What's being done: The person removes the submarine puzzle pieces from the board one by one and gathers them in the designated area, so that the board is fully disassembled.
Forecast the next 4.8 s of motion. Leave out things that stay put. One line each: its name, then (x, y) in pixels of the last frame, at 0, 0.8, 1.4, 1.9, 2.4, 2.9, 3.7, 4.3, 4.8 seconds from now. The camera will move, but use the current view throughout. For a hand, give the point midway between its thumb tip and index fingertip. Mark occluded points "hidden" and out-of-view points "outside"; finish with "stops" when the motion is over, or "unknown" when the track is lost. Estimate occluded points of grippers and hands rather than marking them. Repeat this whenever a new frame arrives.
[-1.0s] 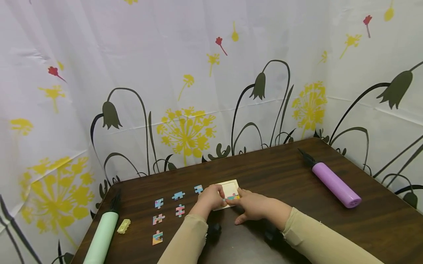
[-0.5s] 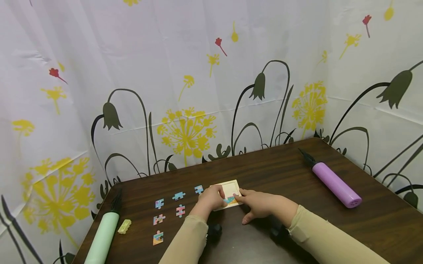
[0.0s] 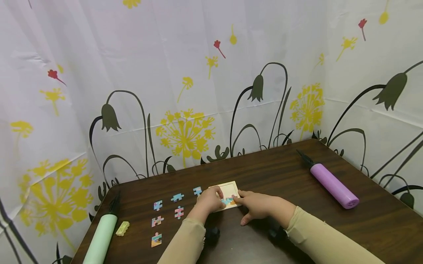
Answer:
teal puzzle piece: (227, 201) (220, 201) (189, 218) (181, 229) stops
left hand: (215, 201) (208, 197) (178, 213) (170, 223) (169, 224) (172, 216) (217, 196) (225, 197) (225, 198)

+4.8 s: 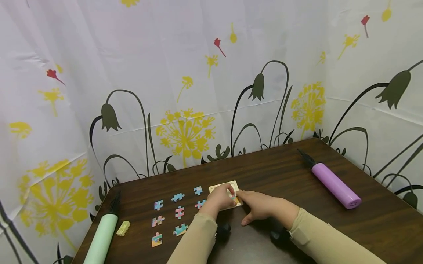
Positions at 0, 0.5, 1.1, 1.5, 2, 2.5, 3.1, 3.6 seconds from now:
orange and blue corner puzzle piece: (235, 201) (235, 200) (234, 200) (223, 195) (199, 207) (200, 223) (203, 223) hidden
left hand: (225, 198) (226, 198) (224, 194) (213, 187) (189, 199) (190, 214) (199, 213) (216, 222)

